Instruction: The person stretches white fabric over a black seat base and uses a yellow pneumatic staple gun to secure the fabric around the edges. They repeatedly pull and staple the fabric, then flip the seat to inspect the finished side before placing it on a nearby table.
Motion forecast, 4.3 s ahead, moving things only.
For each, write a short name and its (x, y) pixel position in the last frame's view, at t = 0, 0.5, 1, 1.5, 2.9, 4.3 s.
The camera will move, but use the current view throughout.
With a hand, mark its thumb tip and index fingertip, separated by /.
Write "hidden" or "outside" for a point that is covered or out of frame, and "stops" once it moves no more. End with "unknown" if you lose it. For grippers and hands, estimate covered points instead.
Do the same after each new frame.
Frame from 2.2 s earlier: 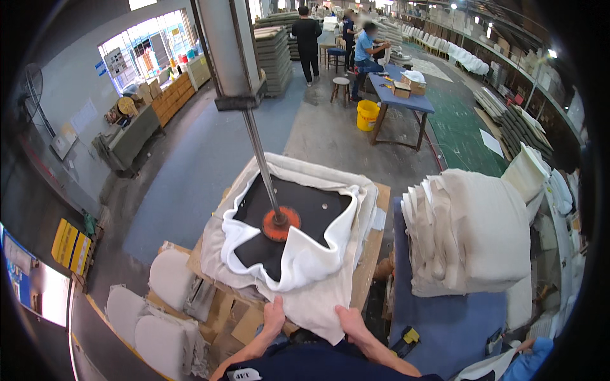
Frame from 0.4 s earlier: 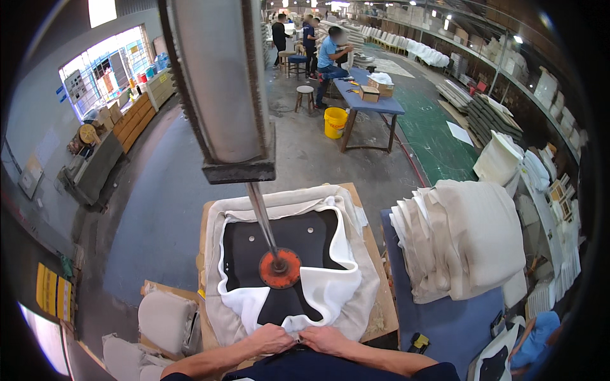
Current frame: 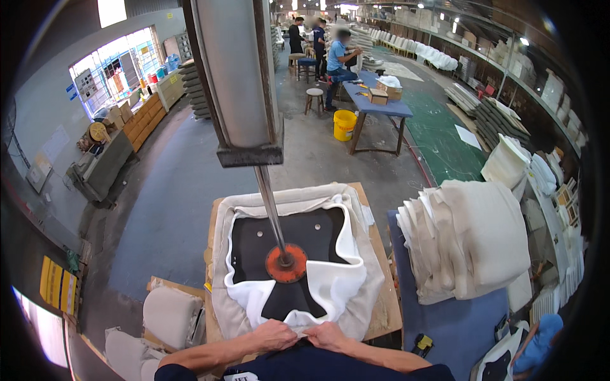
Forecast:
black seat base with white fabric cover: (291, 265) (291, 264) (292, 266) (292, 272) (284, 284) (287, 266)
left hand: (296, 342)/(286, 340) (295, 343)/(285, 341) (290, 346)/(279, 343) (277, 350)/(271, 355) (258, 350)/(256, 364) (241, 341)/(239, 339)
right hand: (307, 337)/(303, 333) (337, 333)/(330, 325) (346, 336)/(336, 325) (359, 336)/(353, 332) (305, 341)/(296, 346) (340, 322)/(334, 340)

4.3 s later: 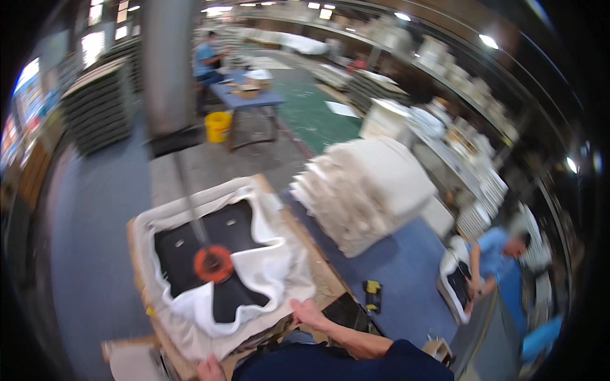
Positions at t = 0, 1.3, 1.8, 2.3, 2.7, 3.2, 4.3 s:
black seat base with white fabric cover: (221, 267) (263, 240) (259, 242) (239, 246) (234, 253) (235, 268) (228, 281)
yellow pneumatic staple gun: (373, 294) (374, 296) (367, 285) (293, 271) (302, 265) (313, 282) (295, 283)
left hand: (218, 358)/(214, 357) (263, 266)/(262, 261) (286, 281)/(283, 281) (256, 279)/(245, 276) (246, 281)/(239, 280) (286, 279)/(281, 272) (274, 269)/(262, 276)
right hand: (293, 299)/(297, 317) (364, 308)/(376, 300) (362, 304)/(362, 289) (297, 305)/(291, 282) (306, 291)/(297, 274) (318, 299)/(305, 289) (302, 292)/(297, 291)

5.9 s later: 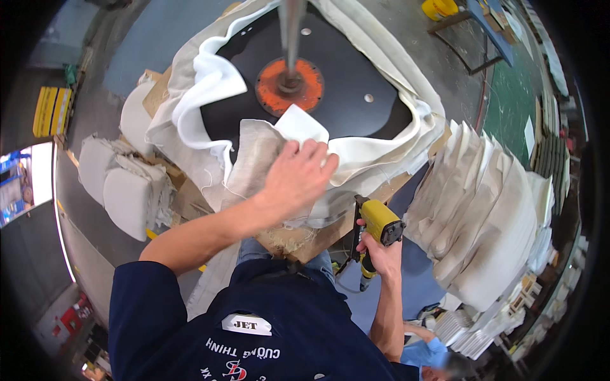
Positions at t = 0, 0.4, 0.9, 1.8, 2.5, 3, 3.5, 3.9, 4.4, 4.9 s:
black seat base with white fabric cover: (295, 107) (297, 107) (284, 113) (295, 105) (302, 100) (291, 102) (287, 100) (284, 103) (305, 105) (317, 104)
yellow pneumatic staple gun: (377, 227) (366, 218) (352, 196) (368, 173) (397, 153) (388, 152) (382, 167) (370, 173) (337, 216) (281, 238)
left hand: (320, 179)/(315, 164) (322, 171)/(316, 166) (320, 179)/(315, 173) (319, 173)/(310, 169) (364, 142)/(358, 131) (357, 132)/(356, 120) (289, 181)/(282, 140) (258, 160)/(255, 149) (277, 157)/(277, 153) (296, 130)/(297, 138)
right hand: (362, 233)/(362, 218) (355, 229)/(354, 209) (346, 215)/(346, 183) (358, 185)/(360, 178) (388, 164)/(387, 163) (381, 164)/(380, 162) (374, 176)/(375, 171) (363, 184)/(364, 174) (328, 234)/(338, 200) (270, 256)/(301, 225)

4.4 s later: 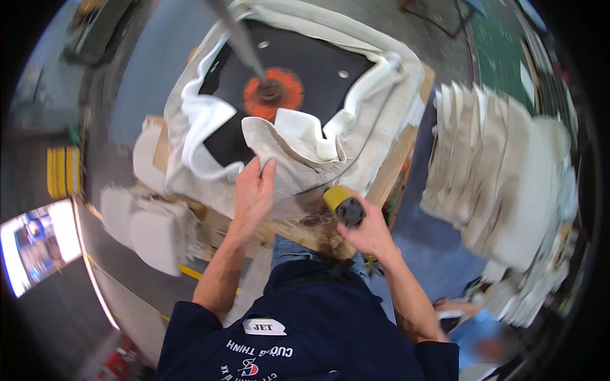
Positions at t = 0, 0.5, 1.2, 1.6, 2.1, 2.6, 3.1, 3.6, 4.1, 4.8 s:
black seat base with white fabric cover: (284, 112) (298, 109) (294, 101) (306, 88) (304, 84) (310, 86) (312, 86) (298, 91) (300, 90) (303, 90)
yellow pneumatic staple gun: (344, 206) (297, 239) (317, 229) (320, 208) (316, 192) (310, 191) (307, 188) (329, 211) (312, 185) (307, 185)
left hand: (272, 165)/(273, 162) (285, 138)/(290, 144) (285, 150)/(284, 160) (293, 114)/(301, 116) (299, 105)/(305, 113) (321, 100)/(323, 107) (341, 98)/(337, 110) (300, 172)/(293, 170) (312, 139)/(311, 141) (328, 132)/(332, 131)
right hand: (339, 225)/(341, 191) (290, 258)/(314, 223) (307, 237)/(332, 212) (308, 222)/(338, 196) (307, 208)/(337, 184) (302, 208)/(331, 187) (299, 207)/(327, 187) (313, 217)/(343, 198) (302, 201)/(332, 182) (299, 198)/(327, 179)

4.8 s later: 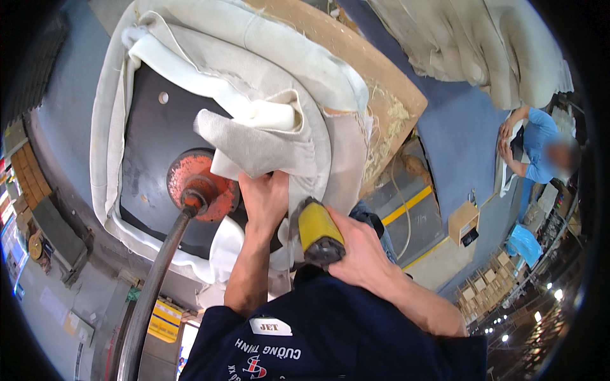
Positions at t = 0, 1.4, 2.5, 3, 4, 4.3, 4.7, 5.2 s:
black seat base with white fabric cover: (214, 157) (217, 203) (216, 193) (213, 200) (212, 197) (209, 201) (207, 202) (209, 209)
yellow pneumatic staple gun: (319, 232) (356, 174) (296, 271) (329, 253) (326, 239) (338, 240) (339, 238) (339, 230)
left hand: (283, 161)/(284, 152) (318, 250)/(319, 235) (262, 234)/(246, 236) (244, 232)/(237, 217) (290, 198)/(271, 194) (281, 206)/(263, 208) (275, 217)/(260, 220) (272, 228)/(258, 232)
right hand: (325, 253)/(329, 204) (354, 197)/(353, 180) (301, 287)/(309, 248) (327, 270)/(330, 246) (323, 253)/(326, 244) (333, 255)/(325, 238) (334, 253)/(328, 237) (334, 245)/(336, 232)

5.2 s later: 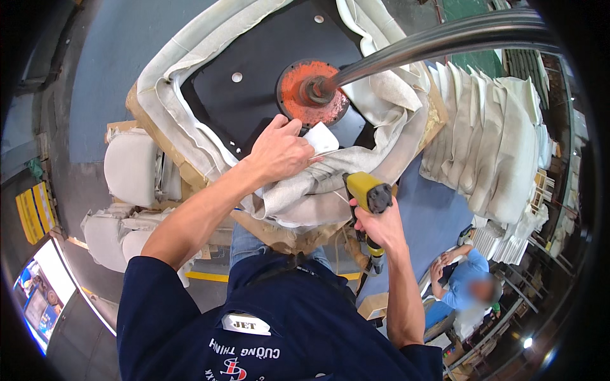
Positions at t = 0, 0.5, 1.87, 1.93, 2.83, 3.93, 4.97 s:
black seat base with white fabric cover: (284, 103) (300, 102) (288, 97) (287, 97) (292, 92) (315, 89) (336, 98)
yellow pneumatic staple gun: (368, 198) (378, 219) (372, 188) (371, 189) (400, 183) (328, 199) (335, 209)
left hand: (318, 161)/(298, 158) (349, 169)/(338, 158) (340, 166)/(325, 161) (337, 162)/(322, 158) (341, 159)/(324, 156) (273, 136)/(266, 135) (331, 128)/(329, 125)
right hand: (357, 207)/(358, 202) (366, 227)/(365, 210) (364, 203)/(366, 198) (364, 199)/(366, 195) (388, 189)/(386, 182) (317, 213)/(326, 199) (323, 229)/(352, 201)

